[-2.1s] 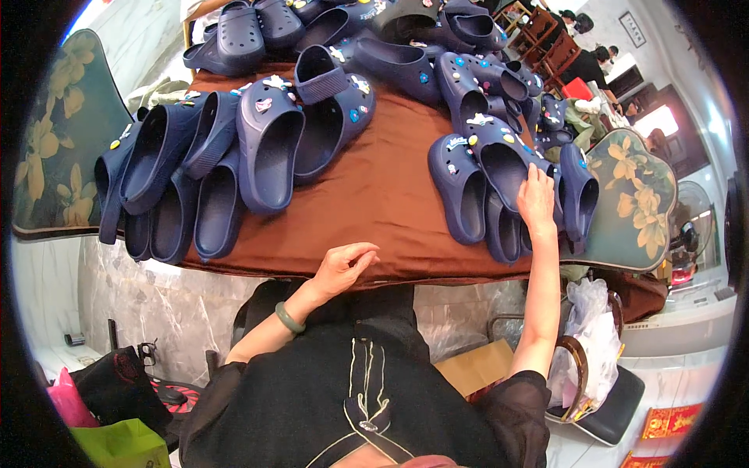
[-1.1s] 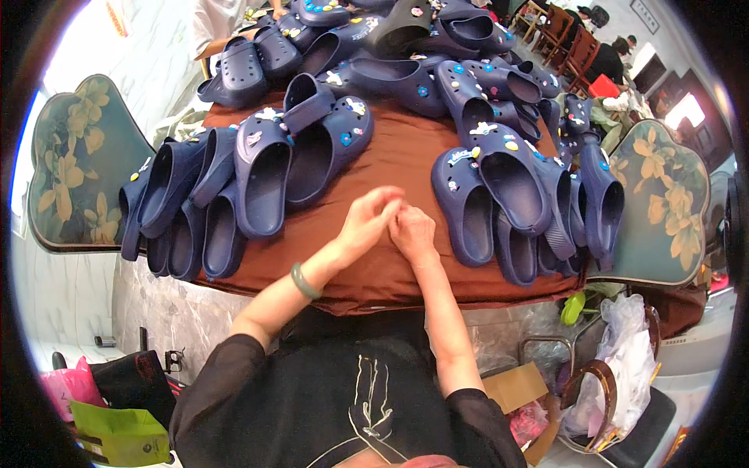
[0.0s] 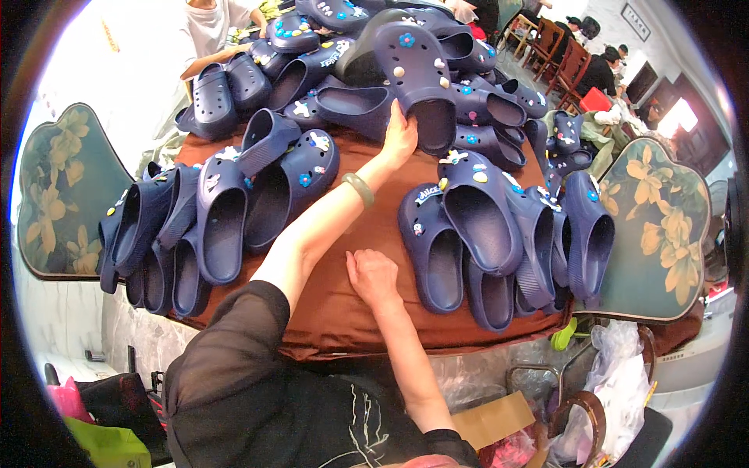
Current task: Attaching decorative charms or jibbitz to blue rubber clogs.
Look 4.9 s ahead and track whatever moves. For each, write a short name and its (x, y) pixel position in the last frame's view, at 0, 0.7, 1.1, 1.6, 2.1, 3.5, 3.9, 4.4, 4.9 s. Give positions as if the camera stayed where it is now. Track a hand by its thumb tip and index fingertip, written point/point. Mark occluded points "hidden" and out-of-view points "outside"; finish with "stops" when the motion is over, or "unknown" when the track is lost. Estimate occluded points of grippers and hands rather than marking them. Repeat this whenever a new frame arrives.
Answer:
navy blue rubber clog: (419, 84) (289, 325) (279, 320) (268, 320) (269, 318) (268, 315) (269, 317) (263, 303) (275, 299)
blue flower charm: (407, 40) (343, 288) (342, 291) (351, 285) (359, 279) hidden (343, 272) stops
cream oval charm: (399, 71) (317, 281) (313, 283) (308, 285) (308, 288) (306, 285) (306, 272) hidden hidden
cream shell-shaped charm: (444, 83) (323, 330) (315, 330) (309, 334) (309, 337) hidden (309, 335) (306, 314) hidden
small lavender-white charm: (440, 63) (339, 322) (330, 326) (324, 328) (323, 330) (323, 329) (323, 329) (317, 303) (318, 300)
left hand: (412, 114)/(399, 93) (279, 307)/(281, 301) (294, 321)/(292, 310) (310, 323)/(318, 312) (308, 324)/(315, 321) (313, 328)/(316, 328) (313, 326)/(314, 329) (305, 301)/(312, 304) (304, 318)/(304, 293)
right hand: (350, 253)/(359, 263) (347, 275)/(340, 251) (343, 292)/(341, 267) (358, 269)/(357, 262) (364, 277)/(368, 274) (307, 283)/(311, 282) (302, 262)/(313, 264) (369, 294)/(355, 292) (318, 300)/(344, 305)

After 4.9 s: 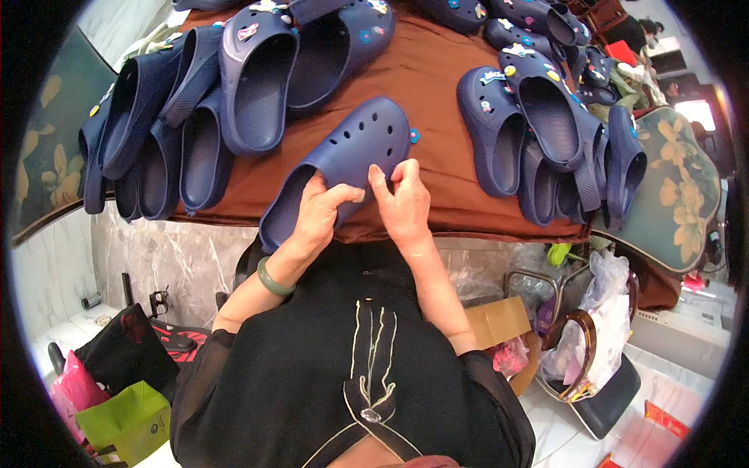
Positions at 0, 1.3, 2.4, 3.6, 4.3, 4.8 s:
navy blue rubber clog: (337, 166) (334, 162) (334, 163) (323, 175) stops
blue flower charm: (414, 137) (414, 137) (414, 137) (414, 137) (449, 145) (371, 141)
small lavender-white charm: (373, 171) hidden hidden hidden (437, 136) (437, 136)
left hand: (356, 192)/(354, 162) (348, 172)/(348, 165) (352, 173)/(353, 158) (351, 179)/(352, 167) (358, 184)/(357, 162) (359, 185)/(360, 160)
right hand: (369, 171)/(397, 178) (349, 190)/(368, 199) (370, 192)/(370, 200) (420, 140)/(424, 125) (452, 147)/(458, 137) (387, 149)/(390, 133)

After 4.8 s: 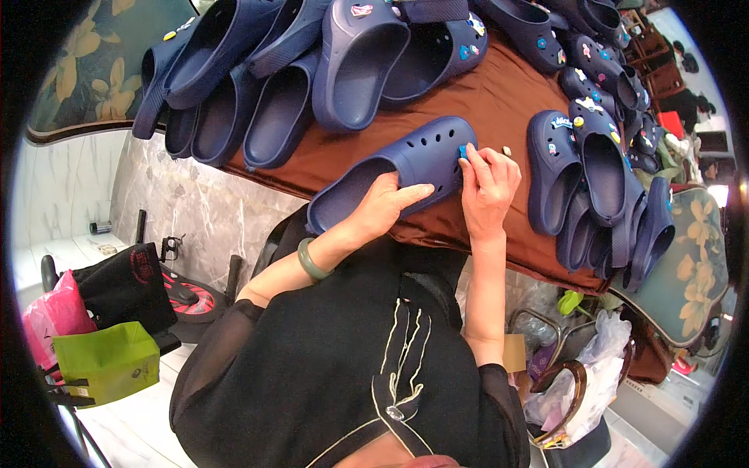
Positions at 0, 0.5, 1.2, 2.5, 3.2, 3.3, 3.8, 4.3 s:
navy blue rubber clog: (396, 171) (396, 166) (397, 174) (399, 185) (391, 192) (391, 190) (401, 196) (395, 188)
blue flower charm: (463, 152) (464, 153) (464, 155) (469, 168) (462, 188) (459, 185) (458, 181) (456, 188)
left hand: (431, 189)/(434, 166) (423, 185)/(429, 164) (424, 210)/(425, 176) (445, 186)/(456, 171) (431, 207)/(459, 187) (433, 209)/(457, 196) (435, 214)/(448, 218) (417, 204)/(447, 186)
right hand: (460, 163)/(469, 149) (439, 152)/(456, 138) (459, 162)/(466, 124) (472, 176)/(470, 132) (481, 189)/(478, 183) (483, 188)/(478, 183) (467, 191)/(465, 146) (464, 199)/(468, 179)

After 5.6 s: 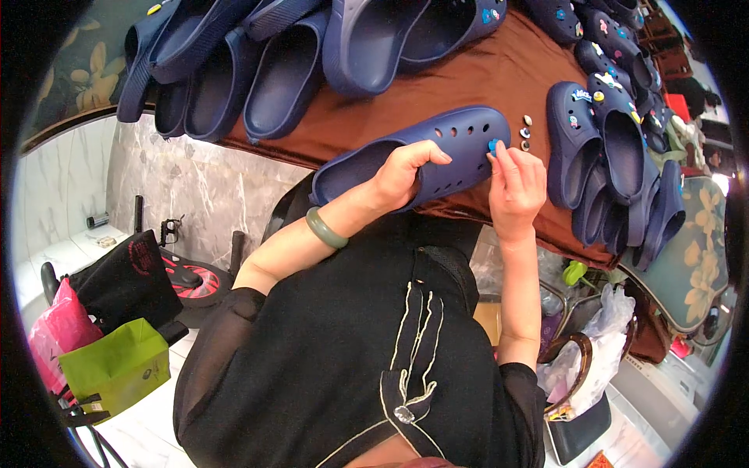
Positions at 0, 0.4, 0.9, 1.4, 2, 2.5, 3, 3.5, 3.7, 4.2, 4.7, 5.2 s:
navy blue rubber clog: (414, 152) (413, 151) (414, 141) (418, 142) (428, 138) stops
blue flower charm: (494, 146) (487, 142) (489, 122) (486, 124) (495, 118) (503, 121) stops
cream oval charm: (525, 145) (525, 145) (525, 145) (525, 145) (525, 145) (526, 148) (487, 161) (492, 161) (488, 163) (483, 158) (482, 156) (489, 162)
left hand: (441, 153)/(464, 144) (436, 155)/(452, 164) (444, 149)/(462, 136) (443, 157)/(465, 140) (446, 112)/(467, 116) (452, 124)/(466, 126) (449, 121)/(467, 135) (447, 120)/(465, 136) (450, 117)/(471, 137) (453, 122)/(467, 147) (453, 121)/(472, 143) (456, 122)/(469, 136)
right hand: (495, 157)/(503, 143) (493, 169)/(497, 140) (494, 136)/(499, 123) (483, 122)/(490, 98) (523, 145)/(528, 139) (515, 148)/(524, 143) (472, 165)/(486, 156) (480, 167)/(487, 160) (476, 168)/(486, 161) (470, 185)/(477, 160) (470, 178)/(475, 154) (521, 131)/(524, 125)

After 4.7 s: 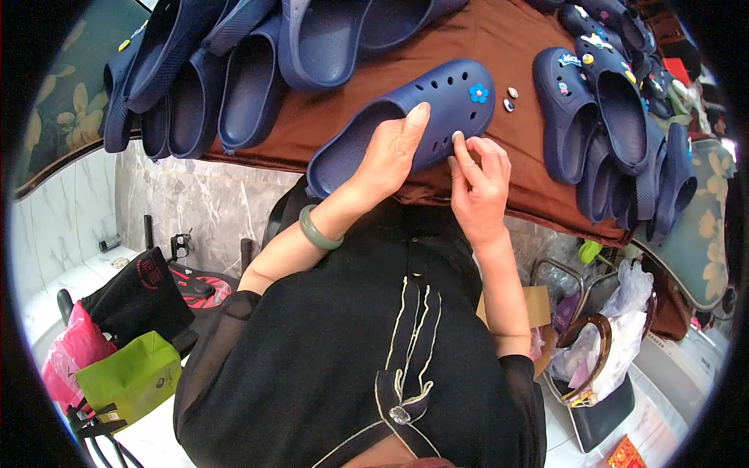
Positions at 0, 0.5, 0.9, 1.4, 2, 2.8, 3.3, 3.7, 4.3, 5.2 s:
navy blue rubber clog: (404, 125) (405, 123) (404, 126) (408, 125) (410, 127) (399, 123) (415, 127) (413, 132) (407, 138) (411, 148)
blue flower charm: (479, 94) (480, 94) (481, 96) (477, 96) (470, 99) (475, 99) (478, 99) (477, 107) (482, 111) (482, 131)
small lavender-white charm: (508, 105) (506, 105) (454, 156) (432, 150) (426, 152) (412, 141) (415, 146) (418, 150) (421, 155) hidden
left hand: (422, 103)/(451, 124) (426, 104)/(447, 118) (424, 106)/(445, 130) (437, 155)/(432, 145) (426, 155)/(415, 158) (418, 142)/(407, 142) (436, 149)/(429, 137) (428, 151)/(431, 136) (402, 105)/(414, 107) (404, 137)/(413, 124)
right hand: (455, 162)/(457, 135) (510, 106)/(513, 99) (457, 160)/(457, 147) (436, 157)/(440, 155) (434, 159)/(443, 154) (417, 144)/(420, 95) (518, 104)/(524, 93) (503, 90)/(506, 85) (419, 108)/(420, 106) (417, 135)/(422, 118)

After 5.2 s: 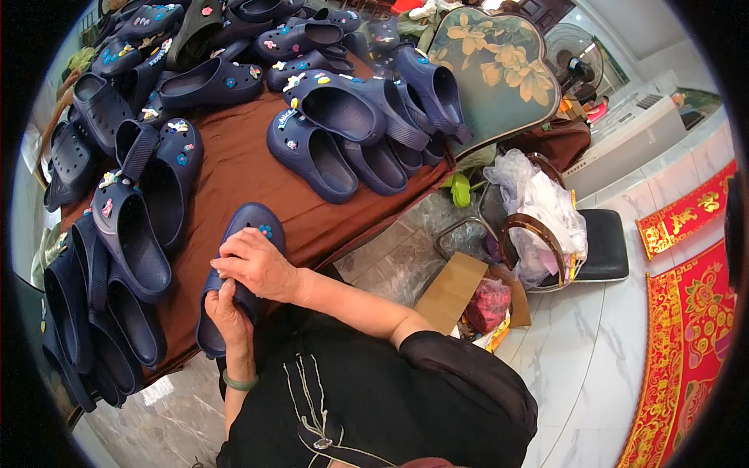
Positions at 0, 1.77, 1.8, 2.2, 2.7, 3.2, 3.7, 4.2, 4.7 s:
navy blue rubber clog: (238, 283) (238, 283) (239, 282) (235, 283) (236, 287) (238, 289) (238, 292) (237, 280) (294, 197)
blue flower charm: (264, 232) hidden hidden (271, 230) hidden hidden hidden (276, 233) (288, 133)
cream oval charm: hidden hidden hidden hidden (270, 276) (277, 278) (281, 281) (278, 274) (323, 169)
cream shell-shaped charm: hidden (241, 251) (239, 252) (237, 251) (234, 250) (243, 257) (244, 263) (243, 251) (264, 183)
small lavender-white charm: hidden (270, 293) (270, 292) (268, 294) (266, 293) (271, 298) (276, 301) (271, 292) (327, 200)
left hand: (227, 281)/(227, 268) (255, 281)/(261, 274) (255, 279)/(261, 273) (245, 279)/(250, 269) (245, 273)/(249, 262) (255, 286)/(259, 277) (258, 290)/(258, 278) (249, 282)/(255, 268) (293, 249)/(318, 229)
right hand: (227, 276)/(219, 264) (257, 250)/(249, 239) (255, 252)/(246, 243) (257, 259)/(244, 245) (262, 254)/(244, 245) (255, 257)/(242, 235) (256, 263)/(236, 240) (260, 247)/(254, 220) (322, 245)/(329, 215)

